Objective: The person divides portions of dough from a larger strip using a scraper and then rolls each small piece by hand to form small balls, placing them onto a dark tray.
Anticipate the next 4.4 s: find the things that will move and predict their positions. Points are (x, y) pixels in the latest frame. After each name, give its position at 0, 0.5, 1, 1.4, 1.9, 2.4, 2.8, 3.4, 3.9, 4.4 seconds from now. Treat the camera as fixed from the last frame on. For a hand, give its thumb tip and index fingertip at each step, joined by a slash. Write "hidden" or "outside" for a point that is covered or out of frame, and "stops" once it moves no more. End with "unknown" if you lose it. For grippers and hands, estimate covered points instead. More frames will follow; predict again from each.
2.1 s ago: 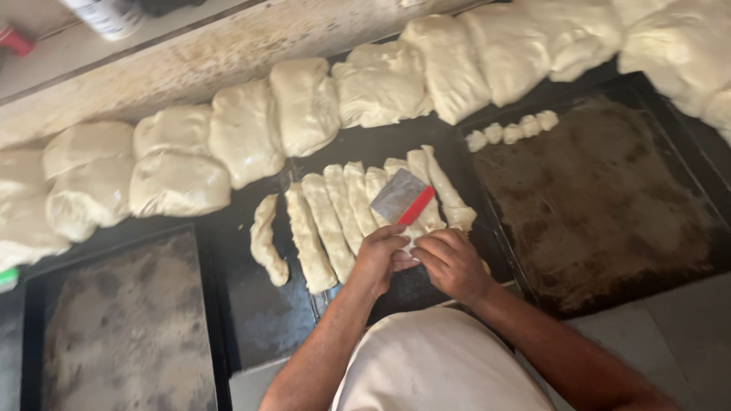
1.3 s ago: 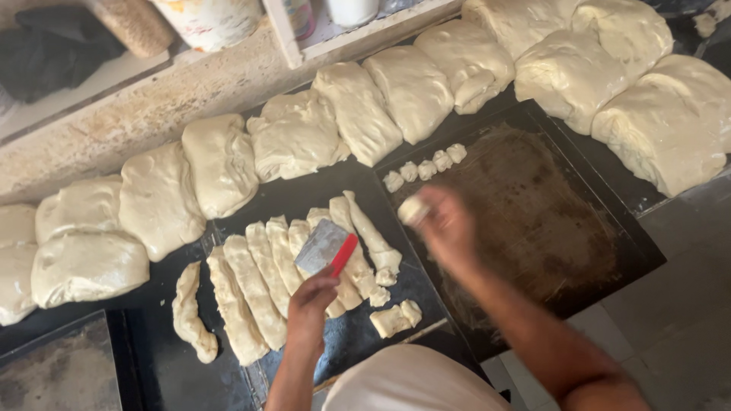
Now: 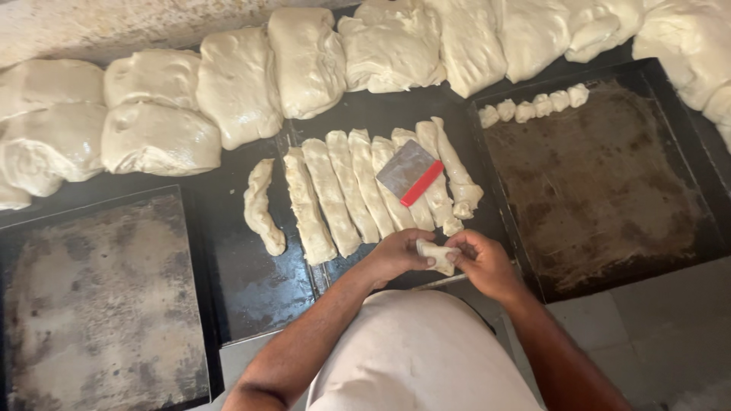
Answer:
small dough piece: (437, 256) (450, 248) (442, 244) (414, 248) (451, 251) (428, 239) (438, 248) (438, 234) (625, 99) (623, 104)
left hand: (431, 262)/(433, 241) (440, 248)/(438, 237) (433, 243)/(439, 228) (430, 247)/(427, 237) (438, 267)/(439, 253) (433, 249)/(421, 226) (444, 261)/(431, 232) (425, 245)/(433, 227) (404, 227)/(408, 220) (387, 242)/(390, 236)
right hand: (450, 253)/(448, 249) (457, 252)/(456, 231) (452, 266)/(450, 252) (432, 247)/(424, 232) (450, 260)/(450, 250) (487, 238)/(470, 237) (443, 242)/(449, 236) (442, 248)/(446, 230) (648, 104)/(661, 93) (618, 109)/(636, 95)

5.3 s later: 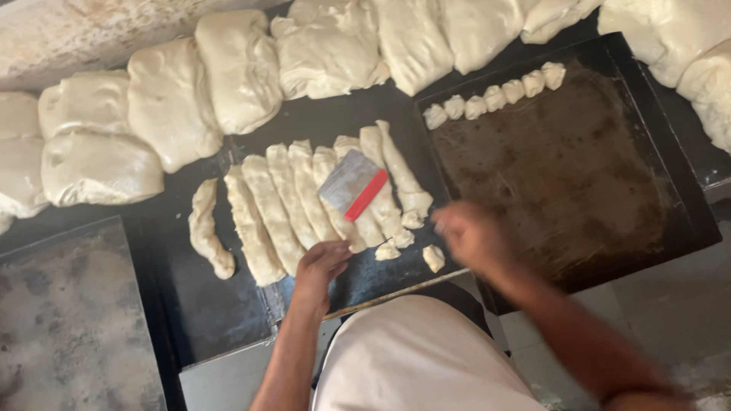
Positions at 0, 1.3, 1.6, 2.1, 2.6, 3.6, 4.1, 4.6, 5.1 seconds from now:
small dough piece: (433, 258) (356, 268) (351, 273) (342, 265) (370, 272) (352, 265) (383, 244) (656, 34) (560, 76)
left hand: (340, 252)/(344, 245) (353, 273)/(347, 262) (351, 275)/(339, 269) (343, 281)/(342, 263) (364, 281)/(360, 272) (353, 264)/(356, 248) (363, 269)/(370, 258) (335, 273)/(339, 265) (340, 258)/(343, 250)
right hand: (443, 228)/(439, 222) (357, 275)/(351, 254) (351, 274)/(354, 262) (346, 266)/(341, 247) (363, 281)/(371, 275) (359, 293)/(355, 279) (385, 257)/(383, 235) (686, 14)/(702, 16) (448, 203)/(450, 191)

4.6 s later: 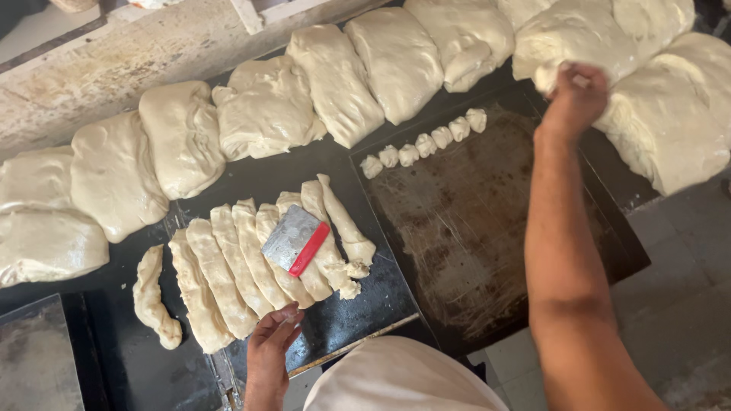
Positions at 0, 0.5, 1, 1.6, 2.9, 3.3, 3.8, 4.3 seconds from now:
small dough piece: (551, 78) (495, 107) stops
small dough piece: (358, 269) (358, 269) (359, 263) (290, 308) (306, 307) (304, 315) (303, 307) (293, 311)
left hand: (289, 320)/(293, 311) (290, 305)/(295, 296) (260, 329)/(264, 321) (287, 308)/(291, 296) (294, 322)/(291, 301) (302, 313)/(303, 294) (286, 329)/(288, 309) (284, 316)/(288, 297)
right hand: (571, 60)/(582, 61) (389, 242)/(388, 230) (362, 267)/(357, 255) (338, 277)/(336, 259) (299, 322)/(295, 290) (304, 326)/(296, 311) (288, 314)/(286, 288) (284, 346)/(273, 325)

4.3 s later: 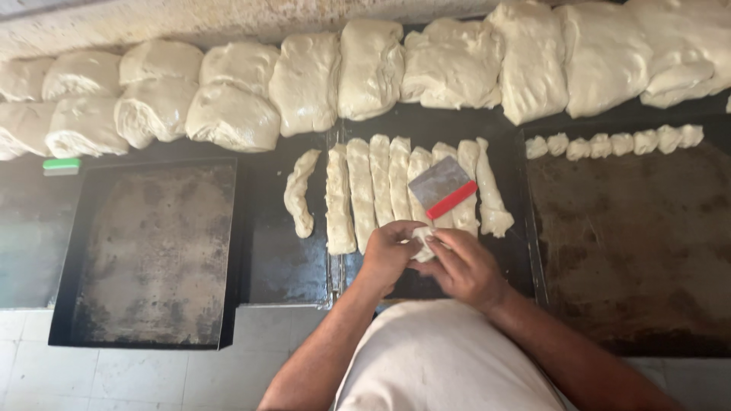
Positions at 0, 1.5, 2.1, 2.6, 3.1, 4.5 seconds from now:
long dough strip: (338, 200) (338, 200) (338, 200) (352, 188) (341, 197) (448, 275)
small dough piece: (423, 242) outside hidden hidden hidden hidden
left hand: (423, 240)/(426, 227) (390, 246)/(393, 243) (384, 225)/(387, 220) (302, 256)/(306, 251) (328, 240)/(314, 231) (381, 297)/(384, 274)
right hand: (426, 262)/(430, 238) outside (421, 239)/(422, 206) (329, 133)/(337, 115) (322, 181)/(328, 159) (499, 290)/(490, 264)

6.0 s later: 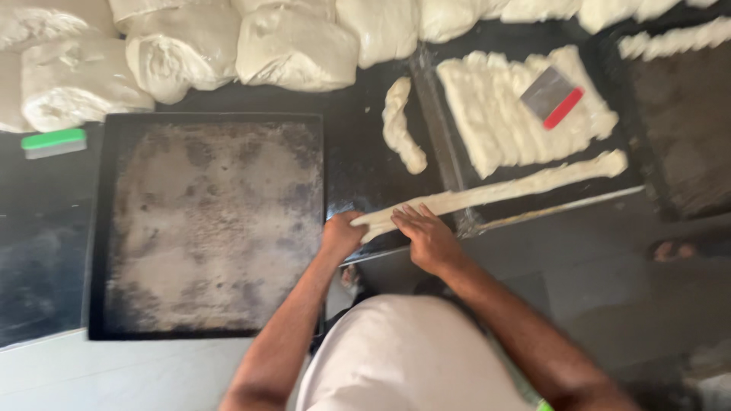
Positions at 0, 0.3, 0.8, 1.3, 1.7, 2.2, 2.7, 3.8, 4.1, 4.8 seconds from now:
red-handled dough scraper: (552, 97) (552, 97) (552, 97) (552, 97) (536, 88) (491, 69) (339, 191) (471, 184) (513, 170) (637, 133)
empty square baking tray: (209, 225) (209, 225) (213, 203) (177, 223) (179, 211) (171, 199) (170, 216) stops
long dough strip: (485, 194) (493, 182) (475, 183) (475, 183) (475, 183) (475, 183) (475, 183) (475, 183) (475, 183) hidden
small dough piece: hidden hidden hidden hidden hidden hidden (329, 217) (356, 219) (376, 214) (397, 197)
left hand: (369, 224)/(370, 217) (362, 222)/(363, 217) (322, 211)/(312, 204) (284, 210)/(270, 208) (300, 220)/(280, 208) (263, 230)/(247, 218) (330, 221)/(316, 208) (350, 234)/(349, 217) (372, 219)/(365, 207) (396, 193)/(389, 185)
right hand: (418, 234)/(395, 215) (400, 242)/(372, 227) (376, 235)/(347, 228) (541, 96)/(554, 96) (540, 87)/(570, 85) (504, 81)/(515, 57) (361, 187)/(357, 165) (469, 179)/(475, 162) (507, 167)/(514, 150) (614, 136)/(626, 118)

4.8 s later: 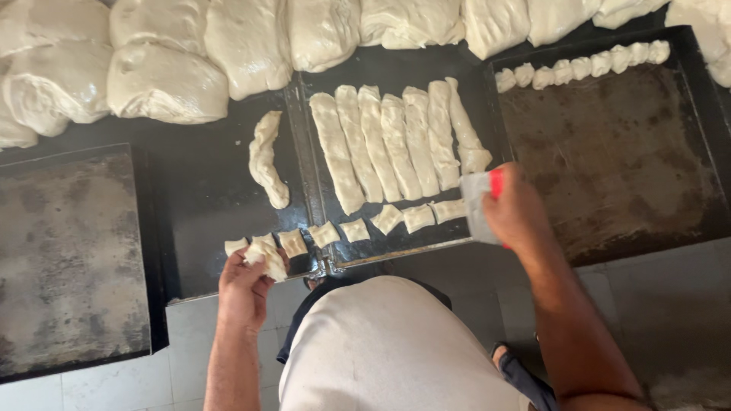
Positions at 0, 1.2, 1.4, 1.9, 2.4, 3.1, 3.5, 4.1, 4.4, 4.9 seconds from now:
red-handled dough scraper: (482, 205) (421, 127) stops
small dough piece: (266, 259) (371, 221) (391, 221) (405, 217) (406, 220) (410, 219) (419, 207) (394, 213) (398, 203) (412, 212)
left hand: (261, 257)/(260, 246) (368, 223)/(360, 205) (391, 218)/(377, 200) (403, 219)/(395, 204) (397, 220)/(401, 204) (416, 230)/(412, 208) (429, 226)/(415, 187) (394, 212)/(400, 207) (396, 213)/(392, 183) (413, 211)/(401, 197)
right hand: (488, 196)/(501, 177) (463, 176)/(458, 169) (454, 185)/(450, 177) (450, 190)/(446, 184) (411, 214)/(409, 195) (416, 214)/(417, 189) (413, 210)/(413, 200) (529, 246)/(490, 232) (438, 180)/(433, 175) (422, 205)/(426, 198)

